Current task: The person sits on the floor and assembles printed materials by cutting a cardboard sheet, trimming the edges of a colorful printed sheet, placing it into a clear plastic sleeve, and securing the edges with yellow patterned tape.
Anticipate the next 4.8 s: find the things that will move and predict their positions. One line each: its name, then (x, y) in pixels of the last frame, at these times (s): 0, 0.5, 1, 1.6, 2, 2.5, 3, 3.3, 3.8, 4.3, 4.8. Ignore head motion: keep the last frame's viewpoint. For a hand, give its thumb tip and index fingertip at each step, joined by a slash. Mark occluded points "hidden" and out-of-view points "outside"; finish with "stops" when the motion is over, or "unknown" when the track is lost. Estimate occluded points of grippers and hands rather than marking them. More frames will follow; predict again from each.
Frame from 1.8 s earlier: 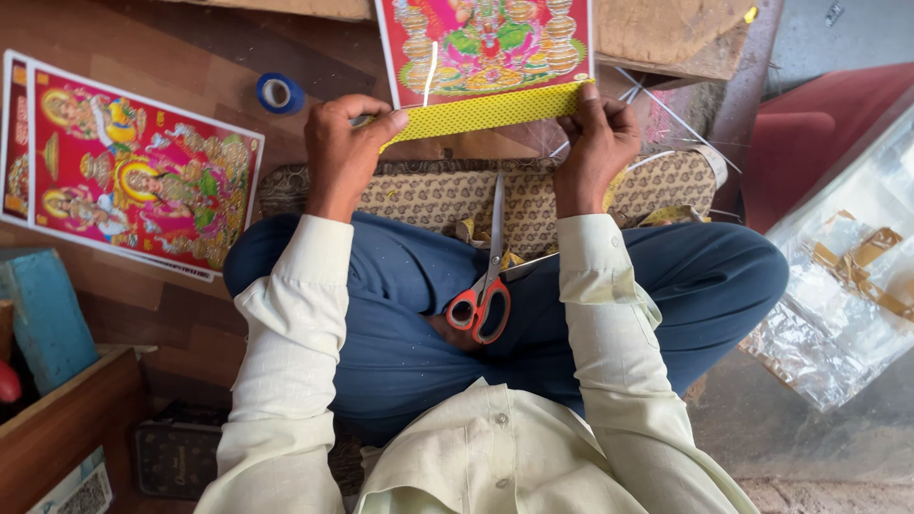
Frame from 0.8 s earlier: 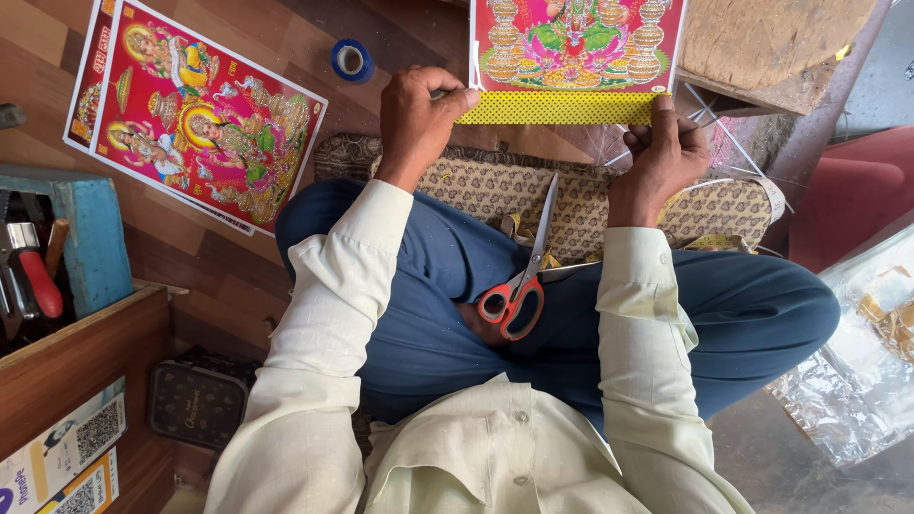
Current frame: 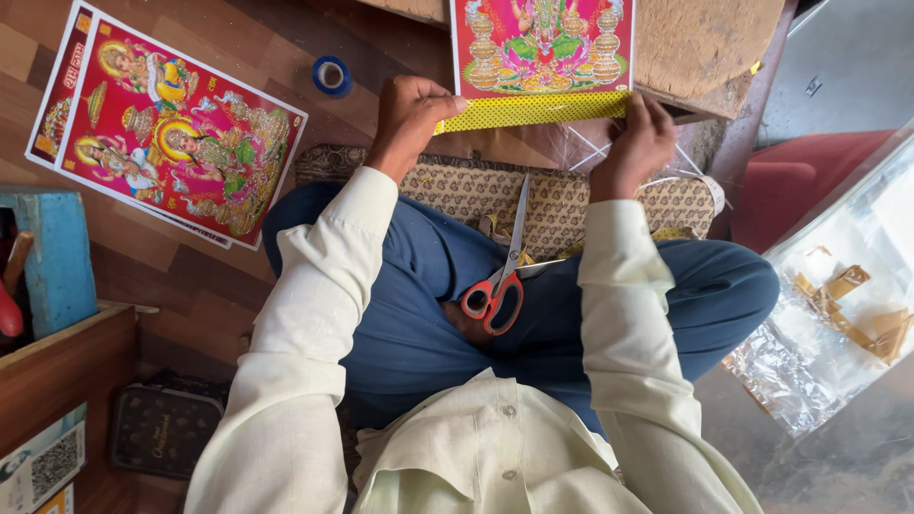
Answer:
orange-handled scissors: (507, 271) (507, 271) (507, 271) (507, 271) (507, 268) (507, 269) (501, 232) (490, 198) stops
left hand: (461, 101)/(455, 102) (463, 101)/(458, 103) (473, 93)/(470, 96) (475, 89)/(489, 58) stops
right hand: (632, 98)/(642, 91) (492, 145)/(523, 96) (573, 108)/(609, 76) (552, 93)/(616, 73) (480, 303)/(508, 279) (484, 302)/(508, 269) (512, 244)/(482, 238) (491, 217)/(477, 209) (488, 212)/(476, 196) stops

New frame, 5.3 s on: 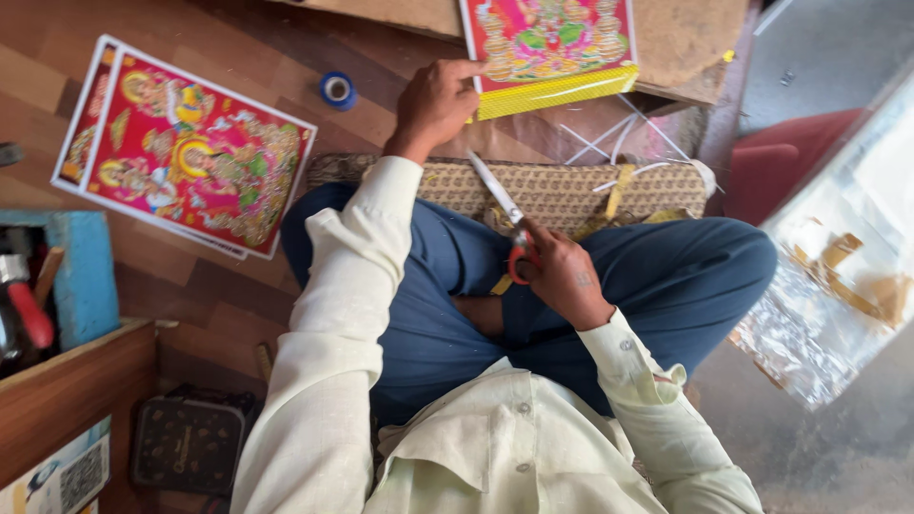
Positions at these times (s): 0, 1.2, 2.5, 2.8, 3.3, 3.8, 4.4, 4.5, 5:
red deity picture board in clear sleeve: (550, 40) (546, 7) (536, 19) (539, 17) (538, 15) (539, 16) (537, 27) (538, 25) (540, 13)
left hand: (470, 91)/(484, 61) (475, 49)/(455, 21) (439, 64)/(434, 45) (444, 65)/(439, 50) (442, 62)/(438, 48) (441, 61)/(439, 46) (467, 88)/(447, 50) (466, 89)/(450, 50) (476, 90)/(453, 50)
right hand: (526, 263)/(523, 222) (611, 73)/(643, 37) (586, 101)/(601, 71) (585, 97)/(597, 74) (583, 100)/(597, 75) (585, 98)/(596, 75) (571, 109)/(586, 77) stops

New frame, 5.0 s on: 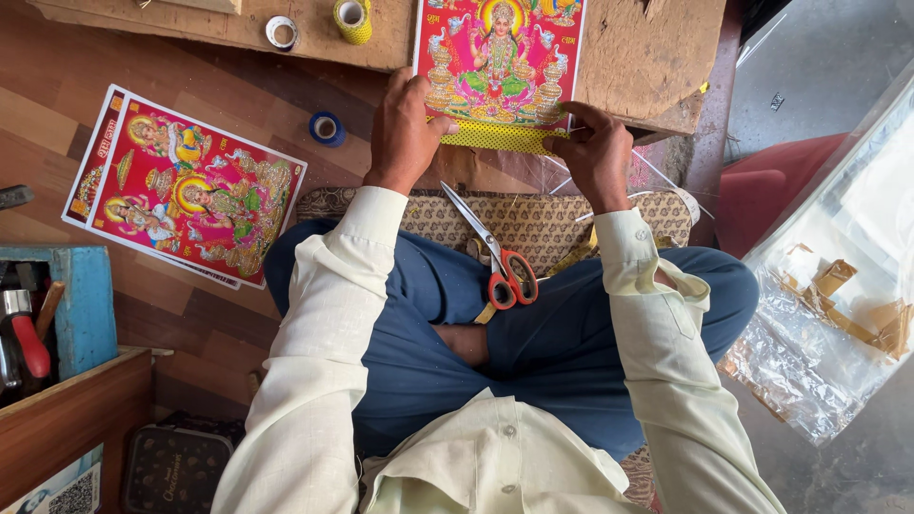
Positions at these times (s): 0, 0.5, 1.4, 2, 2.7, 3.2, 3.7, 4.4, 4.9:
red deity picture board in clear sleeve: (498, 60) (500, 65) (499, 67) (500, 69) (499, 71) (498, 71) (499, 69) (520, 69) (624, 106)
left hand: (455, 126)/(430, 91) (461, 120)/(435, 85) (465, 129)/(440, 77) (464, 129)/(441, 79) (487, 134)/(441, 73) (483, 132)/(442, 77) (435, 122)/(440, 80) (464, 86)/(460, 75) (550, 205)/(558, 193)
right hand: (549, 146)/(565, 110) (546, 143)/(564, 105) (536, 139)/(561, 106) (535, 142)/(560, 104) (511, 141)/(555, 105) (527, 142)/(553, 106) (564, 144)/(552, 107) (616, 148)/(633, 134) (569, 222)/(581, 193)

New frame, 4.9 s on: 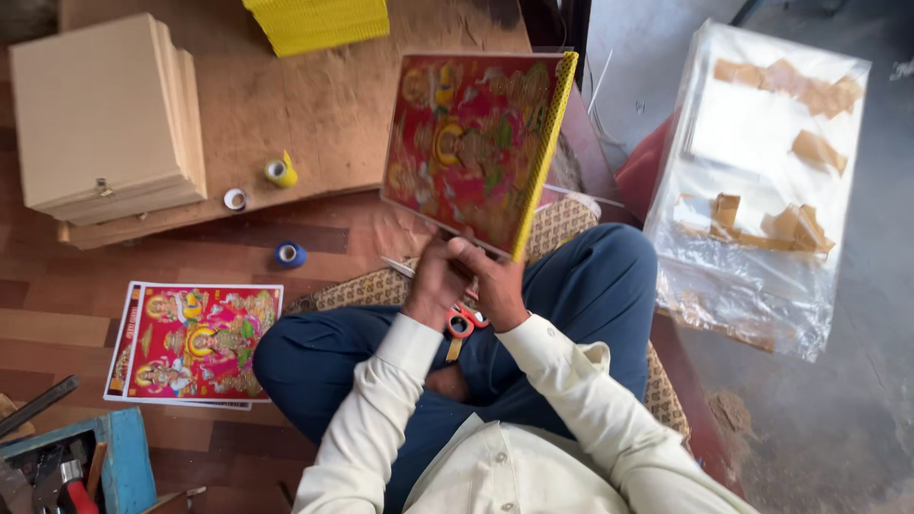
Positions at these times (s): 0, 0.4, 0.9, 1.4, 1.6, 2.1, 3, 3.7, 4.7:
red deity picture board in clear sleeve: (471, 147) (532, 181) (607, 251) (605, 251) (602, 249) (607, 251) (560, 217) (501, 193) (466, 281)
left hand: (462, 237)/(465, 226) (502, 346)/(506, 357) (525, 266)/(525, 256) (524, 268)/(525, 261) (524, 267)/(526, 263) (527, 261)/(529, 258) (457, 239)/(456, 232) (396, 228)/(398, 225) (487, 278)/(507, 294)
right hand: (465, 239)/(471, 217) (640, 222)/(623, 195) (688, 291)/(696, 282) (616, 227)/(689, 196) (627, 217)/(700, 184) (697, 233)/(691, 221) (677, 196)/(655, 181) (620, 220)/(604, 203) (506, 298)/(586, 112)

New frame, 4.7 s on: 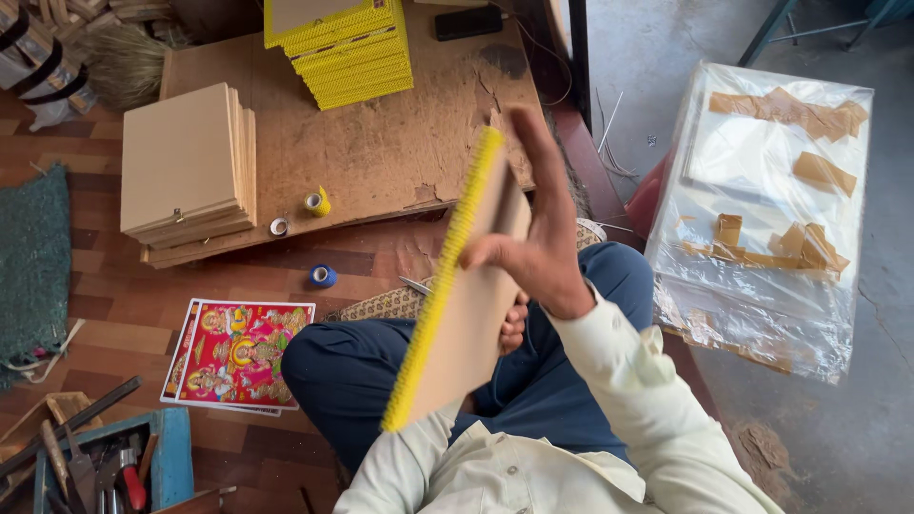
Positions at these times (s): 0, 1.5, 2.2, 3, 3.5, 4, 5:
red deity picture board in clear sleeve: (460, 286) (402, 192) (388, 215) (381, 192) stops
left hand: (492, 294)/(511, 309) (401, 269)/(407, 260) (408, 249)/(405, 252) (408, 253)/(393, 239) stops
right hand: (467, 278)/(530, 128) (473, 280)/(470, 263) (490, 235)/(488, 232) (491, 208)/(497, 197) (496, 202)/(499, 194) (491, 207)/(498, 194) (490, 214)/(490, 199)

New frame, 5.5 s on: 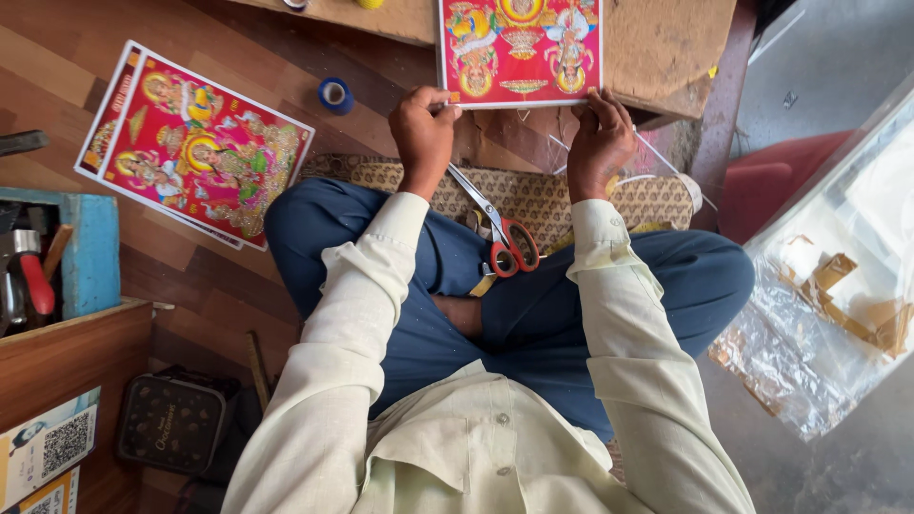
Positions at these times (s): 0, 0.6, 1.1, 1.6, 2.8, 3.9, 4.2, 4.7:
yellow patterned tape roll: (370, 3) (370, 3) (370, 3) outside (507, 158) (412, 106) stops
left hand: (459, 108)/(447, 96) (491, 115)/(480, 117) (529, 108)/(529, 104) (392, 3)/outside (516, 177)/(504, 162) (442, 113)/(415, 104) (440, 117)/(420, 115) (442, 116)/(421, 115)
right hand: (594, 101)/(594, 85) (579, 102)/(596, 80) (578, 105)/(593, 77) (570, 114)/(595, 84) (532, 159)/(530, 156) (599, 115)/(598, 129) stops

